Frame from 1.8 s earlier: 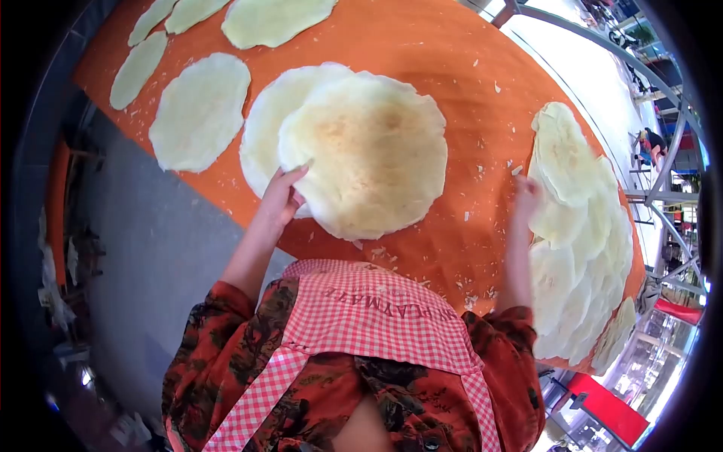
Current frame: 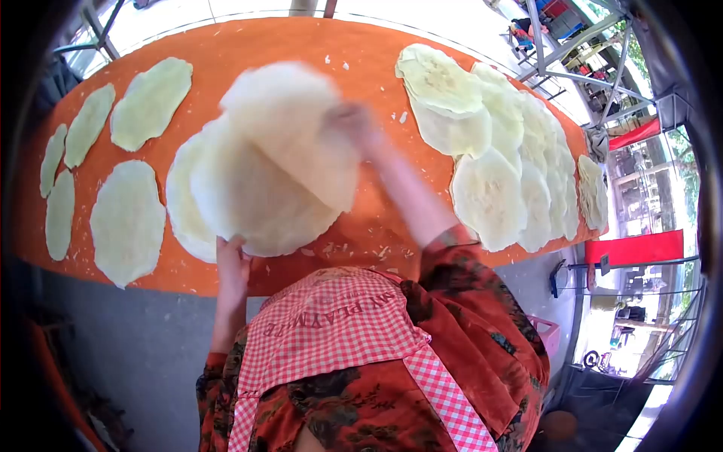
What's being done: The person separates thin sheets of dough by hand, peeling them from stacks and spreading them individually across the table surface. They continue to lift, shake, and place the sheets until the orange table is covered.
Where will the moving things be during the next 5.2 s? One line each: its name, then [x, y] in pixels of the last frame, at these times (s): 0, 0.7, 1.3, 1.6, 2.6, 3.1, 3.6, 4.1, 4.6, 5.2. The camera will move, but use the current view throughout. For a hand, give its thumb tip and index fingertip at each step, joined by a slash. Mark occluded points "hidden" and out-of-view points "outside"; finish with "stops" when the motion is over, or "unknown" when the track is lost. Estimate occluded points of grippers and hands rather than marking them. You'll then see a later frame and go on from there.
thin round dough sheet: [291, 127] [386, 169] [386, 169] [386, 169] [386, 169] [386, 169] [386, 169] [386, 169] hidden hidden
thin round dough sheet: [258, 194] [293, 190] [297, 189] [275, 190] [435, 178] [420, 204] stops
thin round dough sheet: hidden hidden hidden [246, 234] [236, 216] [225, 200] [387, 69] [374, 97] stops
thin round dough sheet: [192, 198] [192, 198] [192, 198] [192, 198] [192, 198] [192, 198] [192, 198] [219, 178] [116, 178] [146, 196]
left hand: [243, 239]/[232, 217] [253, 229]/[250, 207] [271, 233]/[255, 210] [222, 227]/[222, 219] [181, 248]/[182, 237] [189, 194]/[198, 180] [182, 263]/[184, 262] [190, 261]/[192, 259] [120, 213]/[140, 193] [130, 217]/[150, 202]
right hand: [329, 123]/[327, 123] [323, 221]/[322, 202] [277, 240]/[278, 225] [269, 196]/[269, 196] [502, 198]/[505, 188] [220, 237]/[227, 218] [450, 104]/[456, 100] [275, 184]/[277, 177] [113, 150]/[116, 124] [156, 227]/[165, 212]

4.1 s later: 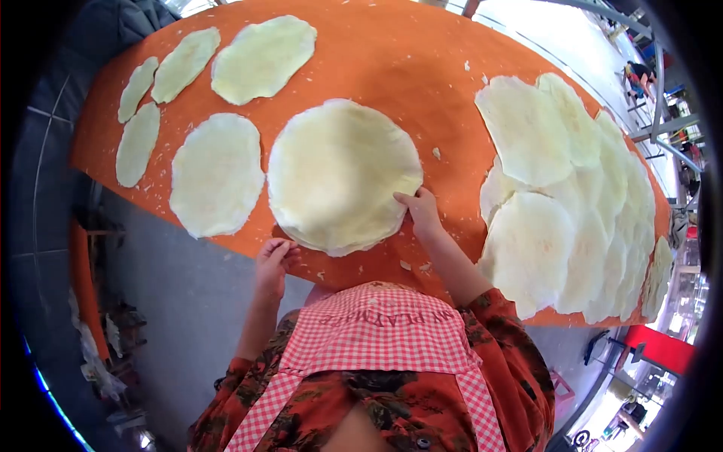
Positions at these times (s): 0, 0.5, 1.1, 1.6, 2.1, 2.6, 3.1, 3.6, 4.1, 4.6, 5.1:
thin round dough sheet: [343, 176] [209, 178] [245, 171] [294, 155] [470, 51] [504, 85] stops
thin round dough sheet: hidden hidden hidden hidden [287, 162] [258, 156] [352, 102] [434, 161] stops
stack of round dough sheets: [217, 175] [217, 175] [217, 175] [217, 175] [217, 175] [217, 175] [217, 175] [217, 175] [200, 162] [253, 192] [270, 184]
left hand: [284, 243]/[287, 242] [217, 183]/[245, 168] [225, 182]/[252, 172] [263, 196]/[264, 184] [242, 206]/[244, 194] [234, 200]/[251, 188] [218, 207]/[230, 189] [210, 246]/[217, 236] [174, 250]/[183, 237] [199, 201]/[218, 186] [223, 193]/[243, 187]
right hand: [395, 192]/[398, 183] [224, 128]/[229, 95] [256, 203]/[267, 186] [277, 189]/[279, 187] [536, 59]/[537, 57] [276, 234]/[279, 184] [428, 94]/[430, 97] [320, 193]/[323, 187] [191, 126]/[193, 120] [296, 240]/[283, 225] [229, 205]/[235, 202]

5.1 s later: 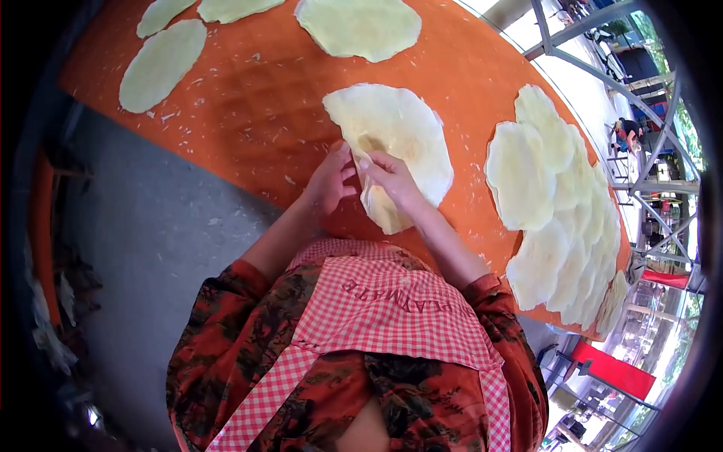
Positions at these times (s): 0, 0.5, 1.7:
stack of round dough sheets: [391, 153] [393, 158] [349, 135]
thin round dough sheet: [391, 153] [395, 158] [485, 220]
left hand: [343, 145]/[355, 146] [356, 159]/[365, 151] [299, 155]/[305, 135]
right hand: [364, 162]/[358, 160] [364, 170]/[362, 169] [307, 186]/[314, 162]

